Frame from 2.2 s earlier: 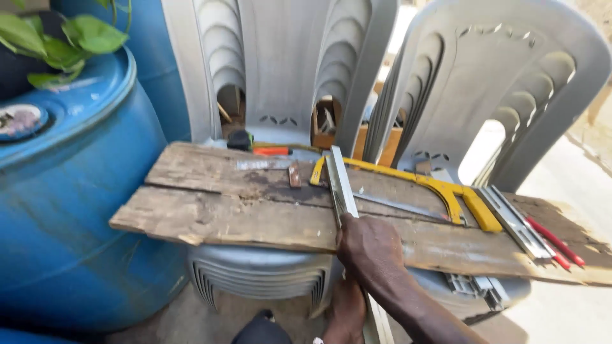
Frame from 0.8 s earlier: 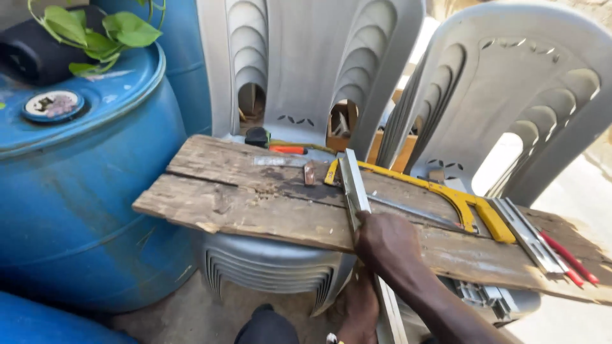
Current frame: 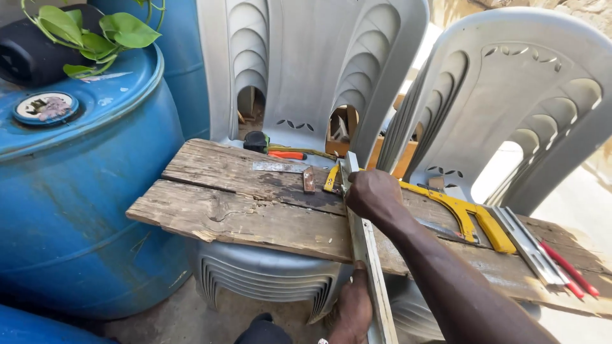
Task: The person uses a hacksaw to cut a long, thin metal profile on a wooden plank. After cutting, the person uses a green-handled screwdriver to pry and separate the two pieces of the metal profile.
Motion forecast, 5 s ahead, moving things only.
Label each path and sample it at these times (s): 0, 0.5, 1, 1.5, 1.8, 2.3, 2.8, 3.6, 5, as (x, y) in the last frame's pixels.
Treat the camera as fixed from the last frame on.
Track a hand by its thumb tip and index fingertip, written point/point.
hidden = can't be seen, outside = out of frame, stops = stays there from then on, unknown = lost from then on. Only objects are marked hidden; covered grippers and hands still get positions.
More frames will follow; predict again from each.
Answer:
long aluminium profile: (367, 247) (364, 244) (365, 248) (366, 243) (365, 247) (376, 253) (376, 256) (373, 250) (379, 247)
green-handled screwdriver: (350, 195) (345, 190) (356, 219) (370, 256) (380, 282) (385, 288) (408, 267) (382, 249) (381, 244)
left hand: (360, 262)/(378, 288) (358, 257)/(361, 276) (355, 261)/(367, 288) (356, 261)/(360, 279) (358, 263)/(371, 280) (368, 269)/(383, 281) (365, 257)/(386, 288) (363, 255)/(389, 271) (367, 256)/(391, 276)
right hand: (359, 185)/(352, 190) (356, 189)/(348, 192) (353, 204)/(354, 213) (360, 195)/(350, 189) (381, 285)/(375, 272) (378, 289)/(382, 285) (411, 280)/(407, 261) (390, 266)/(389, 258) (391, 256)/(386, 250)

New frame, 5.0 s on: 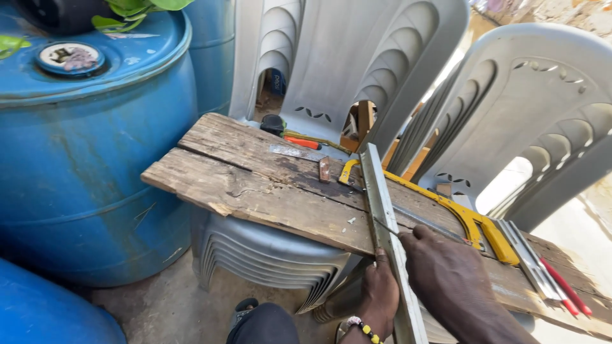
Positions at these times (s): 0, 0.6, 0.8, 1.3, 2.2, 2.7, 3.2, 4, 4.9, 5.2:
long aluminium profile: (390, 241) (386, 237) (387, 241) (390, 236) (390, 240) (395, 241) (394, 243) (388, 237) (398, 232) (388, 224)
green-handled screwdriver: (399, 236) (391, 214) (386, 195) (383, 180) (395, 226) (403, 258) (401, 261) hidden (406, 144) (425, 259)
left hand: (378, 248)/(398, 270) (377, 247)/(400, 268) (380, 250)/(393, 267) (381, 248)/(398, 272) (387, 251)/(408, 270) (390, 255)/(410, 277) (394, 255)/(405, 266) (394, 281)/(393, 261) (395, 264)/(391, 262) (373, 239)/(377, 232)
right hand: (409, 248)/(402, 242) (396, 227)/(394, 220) (392, 198)/(396, 211) (395, 190)/(386, 196) (393, 262)/(402, 269) (399, 266)/(409, 269) (389, 260)/(396, 260) (384, 253)/(389, 266) (405, 163)/(408, 147) (406, 279)/(412, 266)

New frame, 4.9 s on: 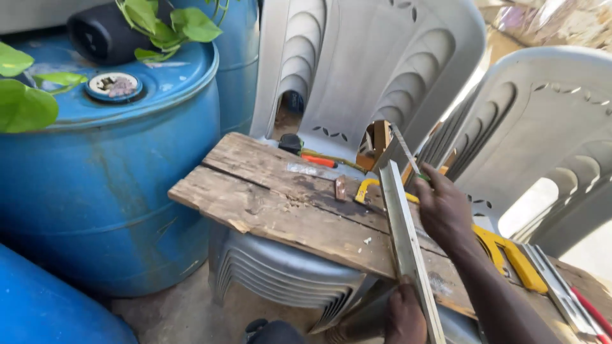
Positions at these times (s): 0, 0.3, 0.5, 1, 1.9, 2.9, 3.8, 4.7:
long aluminium profile: (409, 254) (398, 246) (378, 240) (364, 236) (329, 203) (336, 228) (346, 218) (353, 224)
green-handled screwdriver: (415, 167) (437, 284) (429, 295) (408, 298) (431, 251) (474, 293) (441, 302) (459, 276)
left hand: (406, 287)/(403, 285) (383, 262)/(387, 254) (360, 254)/(399, 261) (353, 245)/(393, 256) (355, 234)/(357, 208) (308, 213)/(320, 199) (324, 198)/(316, 190) (351, 192)/(330, 209)
right hand: (414, 185)/(417, 169) (417, 305)/(424, 290) (410, 318)/(414, 299) (390, 320)/(397, 305) (426, 267)/(421, 252) (481, 303)/(468, 288) (447, 317)/(439, 289) (459, 287)/(452, 259)

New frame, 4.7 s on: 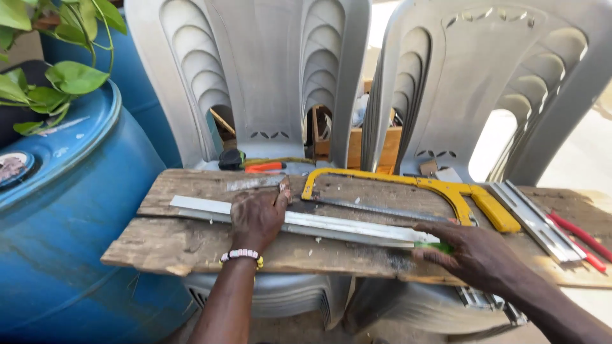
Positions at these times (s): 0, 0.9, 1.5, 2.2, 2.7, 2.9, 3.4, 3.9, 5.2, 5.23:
green-handled screwdriver: (419, 246) (375, 231) (407, 239) (387, 233) (329, 231) (362, 232) (381, 230) (401, 233) (481, 234) (480, 234)
left hand: (288, 192)/(276, 214) (289, 191)/(280, 212) (292, 199)/(285, 207) (293, 196)/(283, 210) (296, 190)/(285, 210) (291, 194)/(277, 204) (291, 195)/(287, 209) stops
right hand: (418, 259)/(412, 229) (381, 237)/(372, 224) (414, 241)/(396, 231) (394, 238)/(381, 228) (335, 232)/(328, 228) (370, 235)/(361, 232) (386, 240)/(371, 228) (405, 242)/(390, 231) (492, 246)/(476, 233) (491, 245)/(476, 232)

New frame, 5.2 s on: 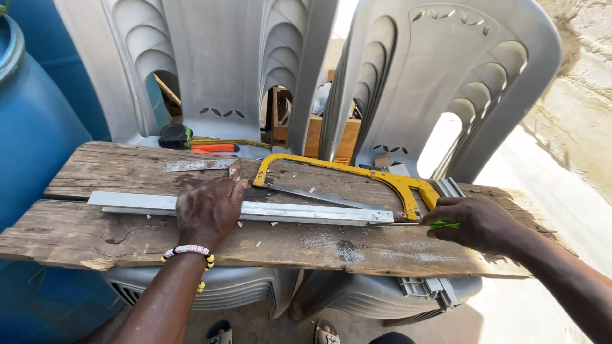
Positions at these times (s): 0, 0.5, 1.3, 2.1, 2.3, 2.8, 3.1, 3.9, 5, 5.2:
long aluminium profile: (247, 210) (248, 207) (250, 209) (254, 210) (256, 207) (257, 210) (251, 211) (258, 212) (275, 199) (262, 221)
green-handled screwdriver: (425, 224) (375, 216) (393, 215) (382, 221) (393, 215) (294, 218) (278, 219) (274, 261) (389, 299) (351, 320)
left hand: (245, 180)/(237, 192) (240, 179)/(229, 200) (247, 175)/(236, 197) (253, 176)/(237, 177) (253, 174)/(239, 199) (237, 177)/(234, 196) (239, 177)/(233, 200) (235, 176)/(236, 203) (269, 228)/(302, 237) (257, 235)/(290, 244)
right hand: (433, 235)/(420, 222) (379, 228)/(374, 218) (398, 222)/(388, 215) (386, 227)/(379, 224) (392, 221)/(386, 219) (292, 225)/(294, 221) (280, 228)/(281, 221) (271, 277)/(270, 264) (391, 327)/(384, 285) outside/(347, 311)

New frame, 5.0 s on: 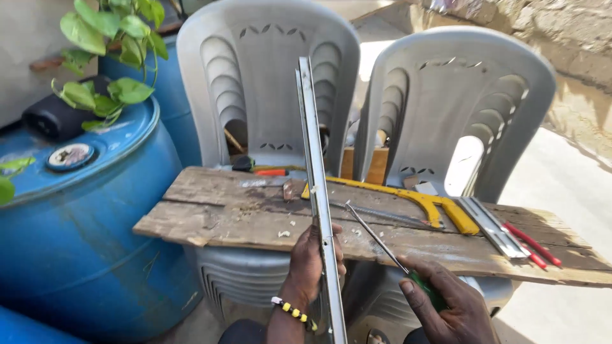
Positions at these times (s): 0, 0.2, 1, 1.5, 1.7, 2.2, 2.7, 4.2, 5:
long aluminium profile: (320, 203) (310, 222) (327, 225) (328, 230) (326, 231) (335, 234) (351, 238) (335, 249) (315, 240)
green-handled screwdriver: (402, 268) (379, 294) (383, 291) (382, 291) (381, 295) (381, 296) (410, 306) (414, 299) (392, 305)
left hand: (316, 221)/(340, 231) (307, 231)/(331, 241) (319, 231)/(336, 246) (317, 233)/(337, 252) (317, 233)/(337, 251) (315, 233)/(341, 260) (332, 239)/(353, 249) (341, 257)/(339, 245) (310, 233)/(316, 229)
right hand: (403, 286)/(398, 259) (384, 314)/(376, 288) (392, 311)/(383, 288) (390, 314)/(378, 291) (386, 313)/(378, 293) (392, 326)/(385, 289) (414, 323)/(405, 298) (413, 303)/(413, 307) (395, 310)/(388, 306)

